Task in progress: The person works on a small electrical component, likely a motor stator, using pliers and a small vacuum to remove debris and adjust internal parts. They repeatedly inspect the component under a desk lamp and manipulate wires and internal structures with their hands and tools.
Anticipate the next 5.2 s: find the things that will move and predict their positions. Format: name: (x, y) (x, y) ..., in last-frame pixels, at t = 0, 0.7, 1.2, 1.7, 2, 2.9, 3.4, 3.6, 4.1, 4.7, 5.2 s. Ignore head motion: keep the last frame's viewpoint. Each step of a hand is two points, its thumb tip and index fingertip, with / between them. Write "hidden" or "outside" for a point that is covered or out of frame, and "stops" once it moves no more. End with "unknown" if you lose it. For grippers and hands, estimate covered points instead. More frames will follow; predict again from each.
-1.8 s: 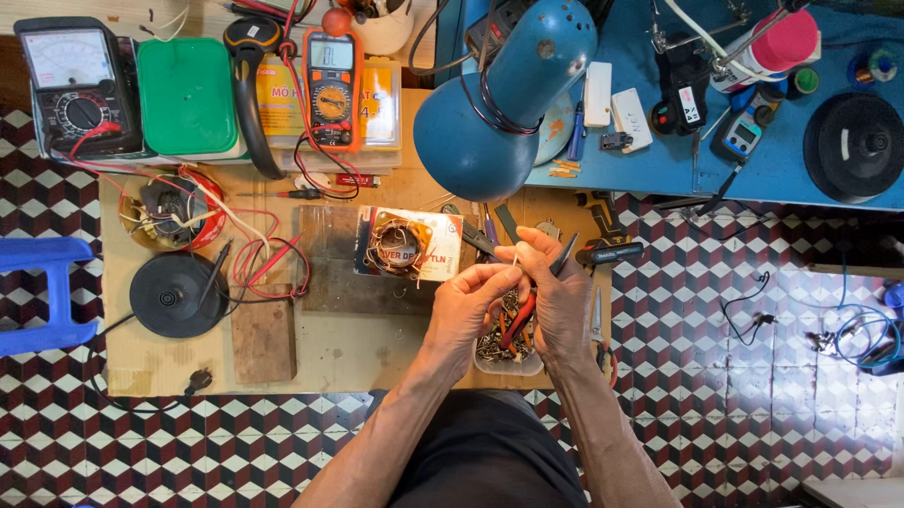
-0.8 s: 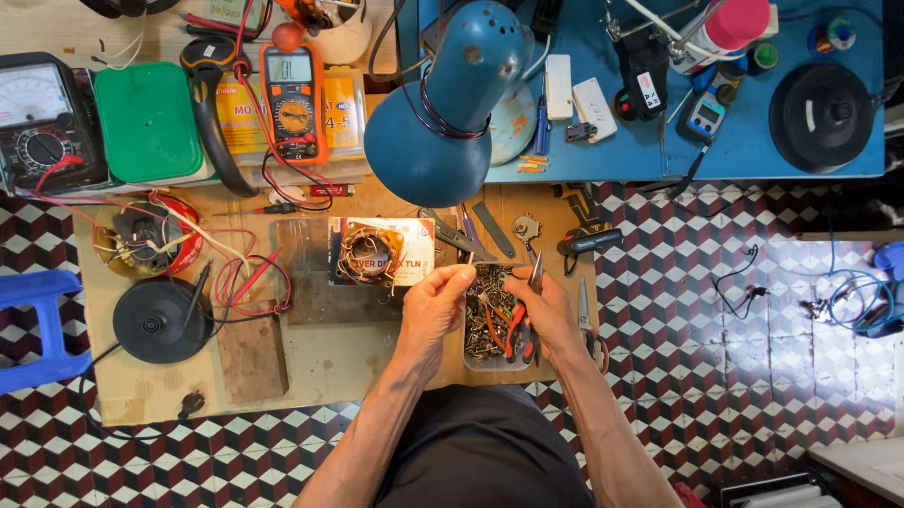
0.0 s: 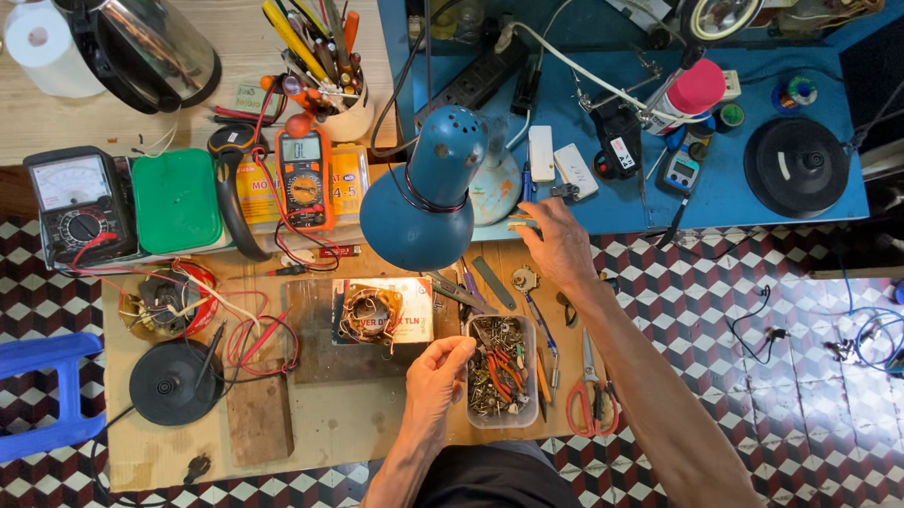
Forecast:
white printed cardboard box: (383, 310) (383, 310) (383, 310) (383, 310) (383, 310) (383, 310) (383, 310) (383, 310) (377, 306) (355, 316) (355, 316)
small pale insulating sleeve: (468, 330) (475, 332) (476, 335) (462, 339) (459, 350) (536, 250) hidden hidden hidden hidden hidden
left hand: (469, 344)/(471, 345) (474, 345)/(479, 348) (474, 348)/(482, 350) (457, 354)/(467, 353) (453, 361)/(457, 357) (429, 417)/(440, 408) (415, 433)/(423, 422) (346, 409)/(361, 401) (338, 345)/(344, 271) (376, 345)/(321, 299) (365, 367)/(342, 342)
right hand: (519, 231)/(523, 204) (515, 234)/(529, 212) (520, 225)/(521, 217) (517, 223)/(524, 218) (467, 357)/(463, 351) (538, 252)/(539, 255) (546, 203)/(548, 205) (551, 223)/(552, 218) (414, 350)/(413, 333) (403, 336)/(408, 317) (391, 314)/(380, 299)

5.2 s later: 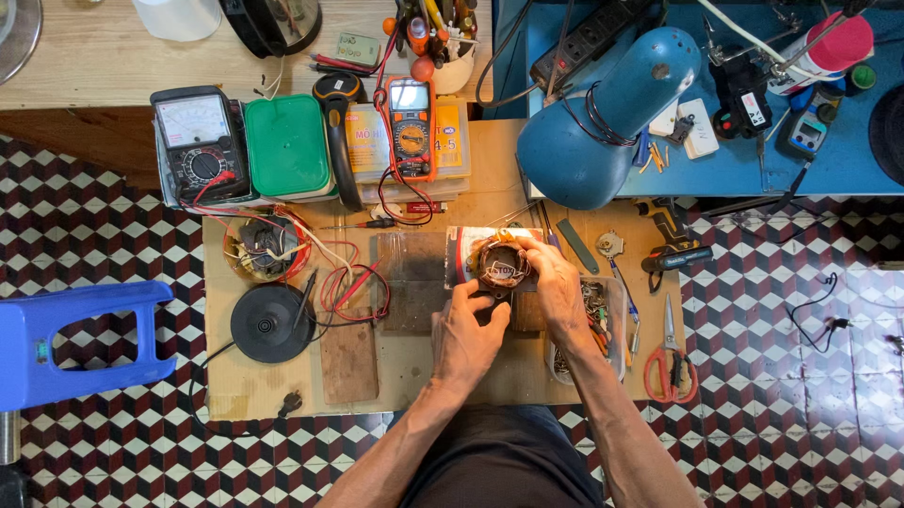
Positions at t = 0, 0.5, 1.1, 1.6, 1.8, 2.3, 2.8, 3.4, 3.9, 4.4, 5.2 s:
left hand: (504, 306)/(475, 282) (487, 263)/(469, 232) (488, 230)/(485, 226) (491, 230)/(487, 229) (487, 229)/(482, 232) (486, 232)/(483, 236) (489, 232)/(485, 233) (497, 239)/(502, 219) (496, 242)/(502, 219) (498, 237)/(502, 228) (510, 220)/(502, 224)
right hand: (537, 255)/(517, 242) (515, 251)/(521, 232) (518, 251)/(518, 237) (507, 253)/(507, 236) (506, 253)/(509, 237) (506, 250)/(509, 244) (518, 246)/(515, 244) stops

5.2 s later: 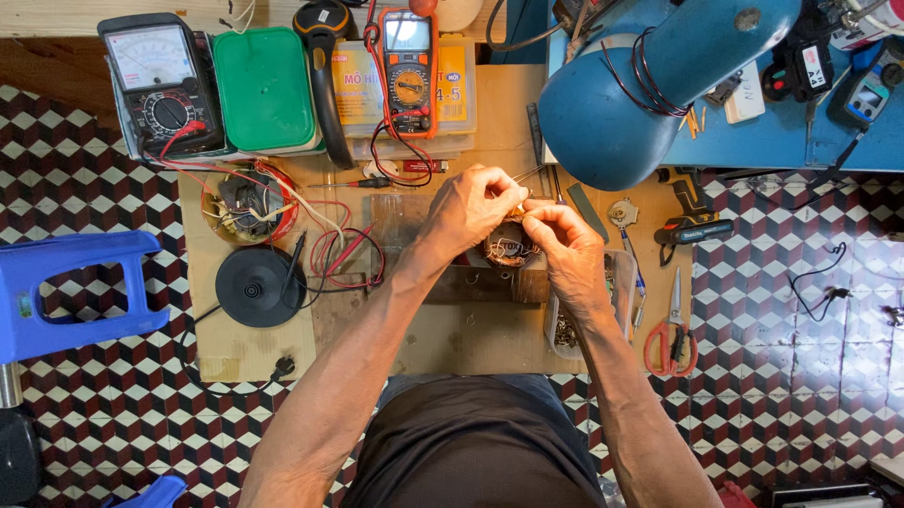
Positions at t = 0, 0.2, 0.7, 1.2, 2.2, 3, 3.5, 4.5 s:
left hand: (524, 191)/(512, 193) (517, 189)/(508, 193) (514, 185)/(509, 194) (509, 181)/(504, 198) (503, 197)/(506, 196) (504, 200)/(502, 202) (503, 203)/(503, 206) (497, 198)/(497, 201)
right hand: (530, 222)/(527, 218) (531, 221)/(526, 218) (532, 220)/(527, 219) (531, 219)/(528, 216) (534, 192)/(529, 189) (525, 200)/(519, 181) (526, 198)/(523, 190) (536, 203)/(531, 195)

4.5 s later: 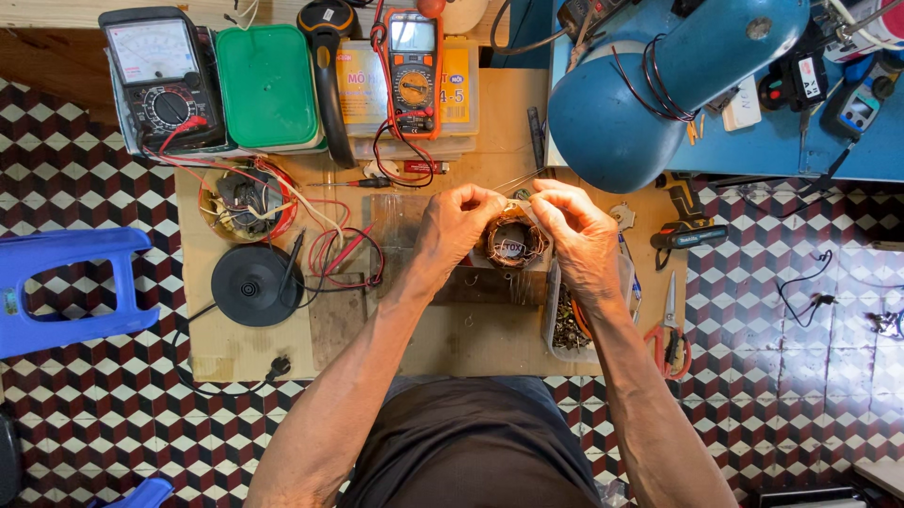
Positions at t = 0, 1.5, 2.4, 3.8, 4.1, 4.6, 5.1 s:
left hand: (499, 200)/(498, 204) (505, 195)/(506, 201) (507, 197)/(507, 201) (501, 212)/(500, 204) (509, 207)/(503, 203) (474, 203)/(480, 195) (485, 219)/(480, 212)

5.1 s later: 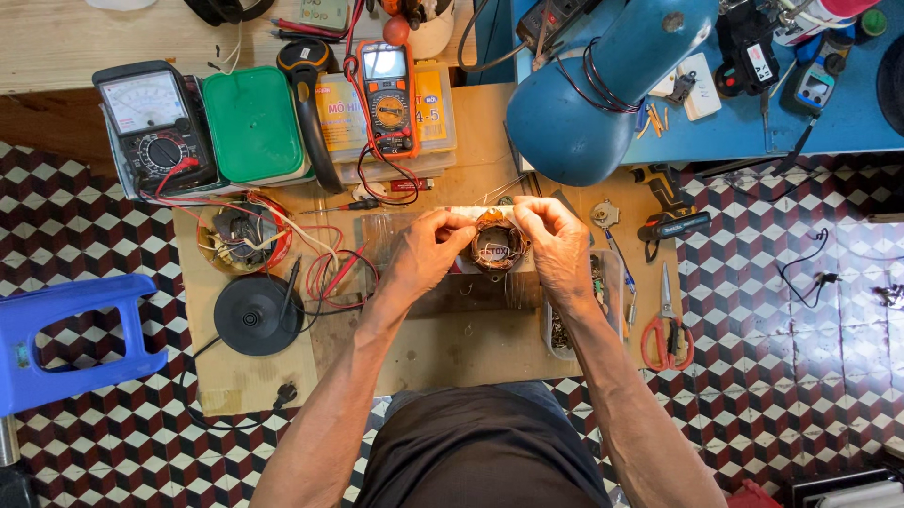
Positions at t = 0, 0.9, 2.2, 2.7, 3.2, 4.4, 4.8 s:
left hand: (470, 231)/(466, 225) (460, 223)/(465, 231) (470, 215)/(470, 210) (487, 223)/(487, 214) stops
right hand: (521, 210)/(516, 204) (531, 231)/(525, 222) (501, 222)/(503, 212) (507, 215)/(510, 211) (511, 212)/(507, 212) (654, 269)/(644, 269) (573, 313)/(588, 299)

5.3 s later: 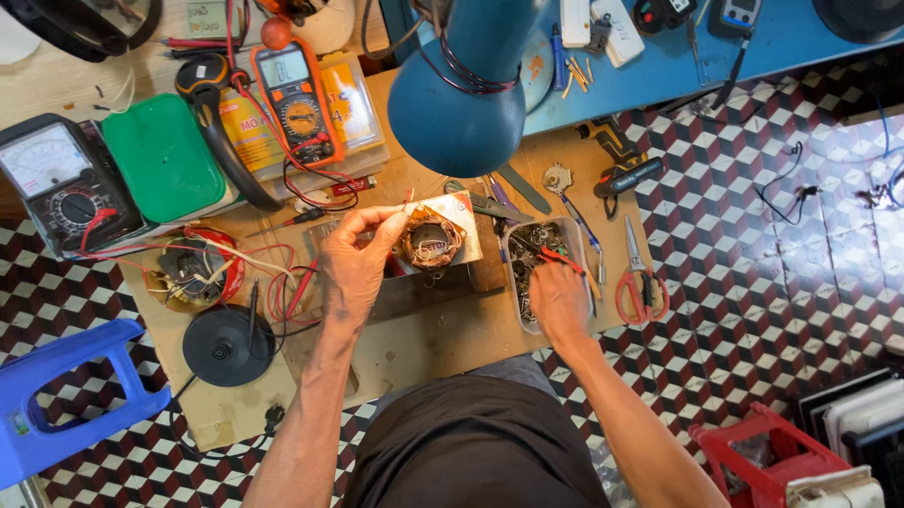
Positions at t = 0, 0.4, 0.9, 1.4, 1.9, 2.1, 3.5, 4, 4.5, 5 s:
orange-handled wire cutters: (536, 276) (537, 273) (539, 268) (520, 255) (459, 240) (440, 242) (438, 236) (442, 235) (518, 234) (516, 262)
left hand: (401, 218)/(403, 212) (398, 223)/(396, 221) (398, 220)/(396, 213) (400, 219)/(397, 213) (400, 220)/(394, 217) (398, 221)/(391, 219) (399, 225)/(392, 215) (397, 223)/(393, 218) (387, 208)/(388, 211) (378, 193)/(396, 206)
right hand: (534, 280)/(540, 273) (536, 293)/(546, 279) (522, 269)/(534, 280) (515, 259)/(505, 268) (455, 260)/(447, 245) (432, 259)/(430, 226) (431, 247)/(432, 236) (425, 244)/(442, 240) (511, 232)/(498, 259) (511, 282)/(488, 285)

